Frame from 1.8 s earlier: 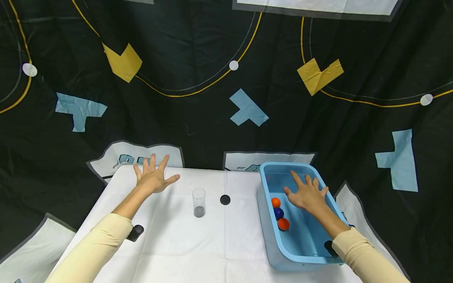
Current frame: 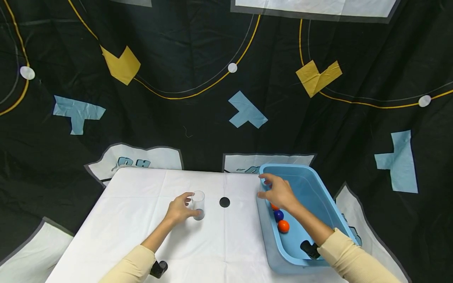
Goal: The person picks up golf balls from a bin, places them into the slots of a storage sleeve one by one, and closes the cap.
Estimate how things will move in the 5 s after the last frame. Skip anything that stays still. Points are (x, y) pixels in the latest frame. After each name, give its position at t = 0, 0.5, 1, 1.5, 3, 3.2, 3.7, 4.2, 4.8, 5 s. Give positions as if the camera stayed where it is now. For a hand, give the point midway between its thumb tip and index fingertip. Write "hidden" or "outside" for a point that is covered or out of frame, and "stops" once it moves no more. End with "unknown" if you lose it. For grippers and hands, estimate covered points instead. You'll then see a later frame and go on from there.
clear plastic sleeve: (198, 205) (198, 206) (198, 204) (200, 194) (206, 193) stops
orange golf ball: (283, 226) (283, 226) (283, 226) (283, 226) (283, 226) (283, 226) (283, 226) (283, 226) (290, 224) (291, 214)
left hand: (197, 203) (199, 205) (199, 204) (201, 195) (207, 195) stops
right hand: (259, 184) (257, 186) (258, 185) (265, 180) (289, 207) (288, 213) (285, 220) (283, 223) (288, 221) (288, 212)

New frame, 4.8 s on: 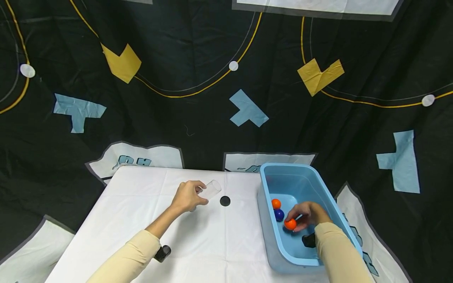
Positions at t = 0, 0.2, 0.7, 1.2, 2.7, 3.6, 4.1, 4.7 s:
clear plastic sleeve: (207, 193) (208, 192) (212, 192) (216, 192) (220, 191) (221, 191) (218, 191) (217, 191)
orange golf ball: (290, 224) (292, 213) (282, 189) (251, 181) (231, 184) hidden hidden hidden
left hand: (208, 195) (208, 195) (212, 194) (216, 194) (222, 193) (222, 194) (218, 193) (216, 193)
right hand: (288, 220) (289, 211) (278, 187) (250, 178) (231, 182) (233, 181) (261, 170) (283, 186)

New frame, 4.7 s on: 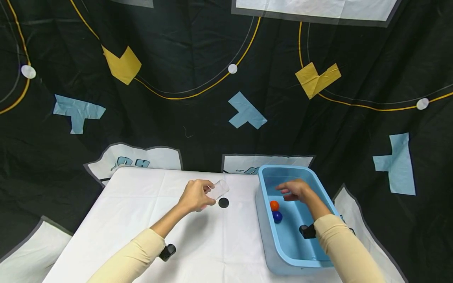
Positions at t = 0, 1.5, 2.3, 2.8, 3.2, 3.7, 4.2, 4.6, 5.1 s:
blue golf ball: (277, 217) (277, 218) (279, 217) (281, 199) (278, 187) (263, 178) (242, 180) (234, 183) (230, 185)
right hand: (281, 187) (278, 213) (280, 212) (282, 196) (278, 184) (263, 175) (242, 177) (233, 181) (229, 183)

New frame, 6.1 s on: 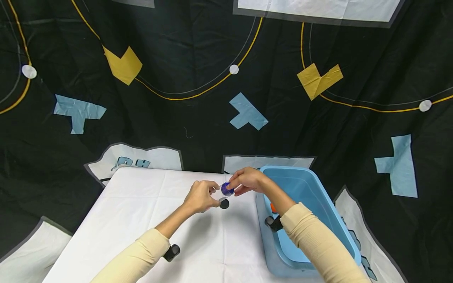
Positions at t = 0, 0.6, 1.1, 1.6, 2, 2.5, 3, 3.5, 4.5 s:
blue golf ball: (227, 189) (213, 196) stops
orange golf ball: (273, 208) (273, 208) (273, 208) (273, 208) (273, 208) (273, 208) (275, 208) (275, 208) (279, 188)
right hand: (229, 186) (234, 183) (259, 179) (281, 189) (283, 197) (281, 202) (278, 204) (277, 206) (280, 186)

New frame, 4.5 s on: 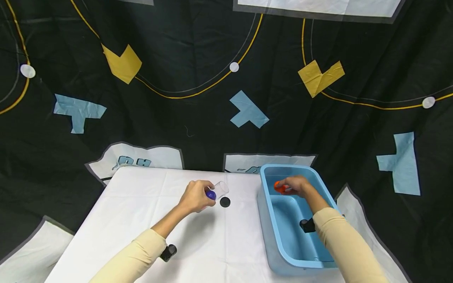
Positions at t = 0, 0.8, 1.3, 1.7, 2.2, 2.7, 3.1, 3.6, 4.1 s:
clear plastic sleeve: (215, 193) (219, 192) (220, 192) (218, 193) (219, 193) (219, 194) (213, 193) (201, 194) (194, 195)
blue golf ball: (211, 195) (214, 194) (216, 195) (214, 195) (215, 195) (215, 196) (210, 194) (198, 196) (192, 197)
orange golf ball: (280, 186) (251, 178) (236, 185) (231, 187) (230, 189) (224, 191) (218, 190) (205, 191) (198, 191)
left hand: (215, 196) (219, 196) (221, 197) (219, 197) (220, 197) (221, 198) (215, 197) (201, 198) (196, 199)
right hand: (281, 184) (251, 177) (236, 183) (230, 186) (229, 188) (229, 188) (232, 185) (231, 182) (226, 194)

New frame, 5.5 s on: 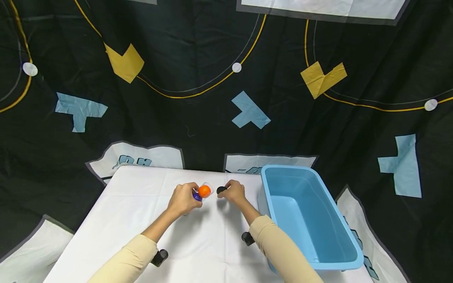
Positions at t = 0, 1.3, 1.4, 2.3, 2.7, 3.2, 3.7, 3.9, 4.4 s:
clear plastic sleeve: (200, 195) (209, 199) (210, 198) (218, 201) (219, 204) (219, 206) stops
blue golf ball: (197, 197) (206, 200) (207, 200) (216, 202) (217, 206) stops
orange golf ball: (204, 191) (214, 196) (214, 196) (223, 199) (224, 202) stops
round black cap: (222, 191) (226, 193) (226, 193) (229, 193) (229, 196) stops
left hand: (202, 198) (210, 203) (211, 203) (220, 206) (222, 208) (221, 210) stops

